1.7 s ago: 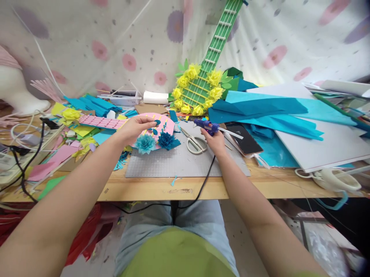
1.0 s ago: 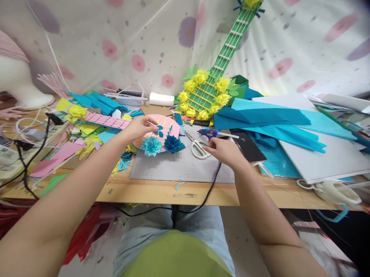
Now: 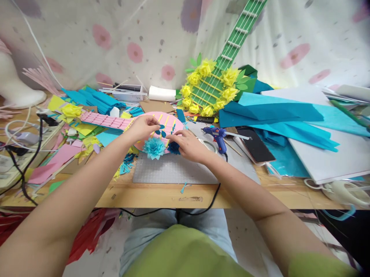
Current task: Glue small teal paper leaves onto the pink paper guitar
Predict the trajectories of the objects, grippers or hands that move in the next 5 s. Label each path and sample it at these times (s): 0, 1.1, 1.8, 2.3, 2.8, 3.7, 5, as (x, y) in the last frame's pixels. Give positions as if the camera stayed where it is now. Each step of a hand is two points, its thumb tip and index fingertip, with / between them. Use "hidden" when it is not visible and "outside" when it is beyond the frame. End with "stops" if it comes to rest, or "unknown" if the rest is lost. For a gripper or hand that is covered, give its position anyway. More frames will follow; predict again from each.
small teal paper leaf sprig: (161, 131) (168, 134) hidden hidden hidden hidden (168, 136)
left hand: (163, 128)/(158, 127) (169, 141)/(168, 143) (167, 140)/(166, 140) (168, 139)/(167, 139) (170, 139)/(168, 141) (170, 138)/(167, 142) (170, 137)/(169, 137)
right hand: (180, 146)/(165, 139) (187, 148)/(171, 143) stops

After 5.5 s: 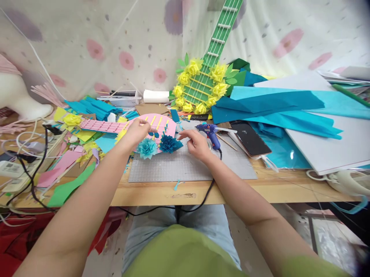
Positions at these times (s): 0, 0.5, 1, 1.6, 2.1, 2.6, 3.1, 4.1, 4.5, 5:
left hand: (153, 130)/(150, 126) (161, 129)/(157, 123) (152, 136)/(154, 126) (149, 131)/(150, 126) (126, 114)/(129, 118) (173, 134)/(173, 127) (127, 106)/(131, 110) (166, 129)/(164, 132) (173, 120)/(170, 125) (170, 132)/(167, 133)
right hand: (190, 143)/(177, 136) (191, 143)/(179, 136) (172, 149)/(169, 142) (169, 150)/(167, 142) (178, 138)/(177, 133) (168, 126)/(169, 121) (189, 142)/(186, 138) (196, 148)/(201, 143) (196, 151)/(200, 145) (193, 149)/(200, 144)

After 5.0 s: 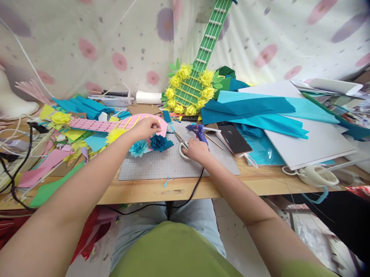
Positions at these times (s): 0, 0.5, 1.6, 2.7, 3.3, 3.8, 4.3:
white-handled scissors: (183, 143) (184, 142) (184, 142) (179, 146) (176, 143) (172, 135) (177, 139)
left hand: (161, 132)/(158, 132) (164, 129)/(162, 126) (164, 136)/(160, 137) (163, 107)/(155, 112) (145, 138)/(141, 138) (113, 106)/(112, 109) unknown
right hand: (183, 148)/(190, 144) (186, 146)/(192, 142) (181, 150)/(189, 147) (177, 154)/(184, 147) (174, 152)/(181, 145) (170, 140)/(177, 139) (178, 144)/(183, 141)

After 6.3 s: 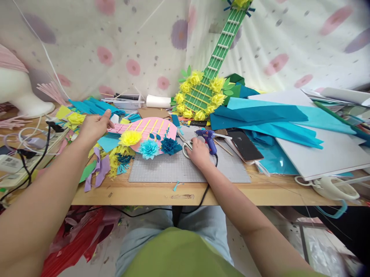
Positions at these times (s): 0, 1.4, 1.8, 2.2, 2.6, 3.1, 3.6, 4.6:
left hand: (110, 113)/(113, 126) (151, 135)/(152, 134) (153, 132)/(151, 131) (154, 136)/(149, 130) (152, 134)/(148, 130) (151, 129)/(148, 127) (156, 132)/(150, 132) (159, 132)/(154, 131)

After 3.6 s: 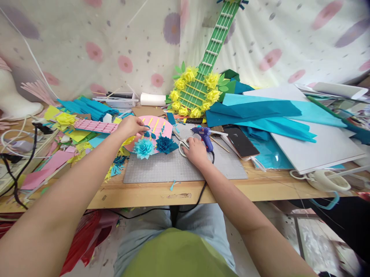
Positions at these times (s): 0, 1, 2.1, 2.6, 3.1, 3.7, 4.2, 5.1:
blue hot glue gun: (203, 134) (203, 134) (203, 134) (203, 134) (203, 133) (203, 124) (184, 133) (183, 132)
small teal paper leaf sprig: (150, 135) (151, 134) (163, 133) (165, 134) (156, 133) (152, 133) stops
left hand: (151, 131)/(144, 131) (154, 131)/(149, 130) (167, 135)/(162, 130) (165, 131)/(161, 130) (160, 134)/(152, 131) (154, 139)/(147, 135) stops
right hand: (184, 147)/(187, 143) (184, 147)/(187, 143) (167, 135)/(170, 129) (168, 135)/(171, 129) (197, 148)/(206, 151) (198, 128)/(199, 134) (178, 138)/(184, 143) unknown

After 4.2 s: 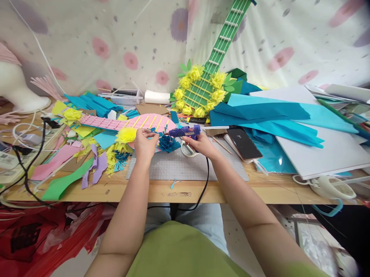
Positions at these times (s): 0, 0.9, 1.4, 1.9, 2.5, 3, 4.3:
blue hot glue gun: (187, 132) (186, 132) (186, 131) (195, 130) (206, 133) stops
small teal paper leaf sprig: (156, 132) (156, 131) (154, 131) (154, 132) (152, 133) (148, 133) (156, 135)
left hand: (158, 136)/(150, 133) (159, 136)/(151, 134) (158, 136)/(150, 133) (156, 134)/(147, 132) (153, 135)/(145, 132) (150, 133)/(141, 128) (159, 145)/(156, 132)

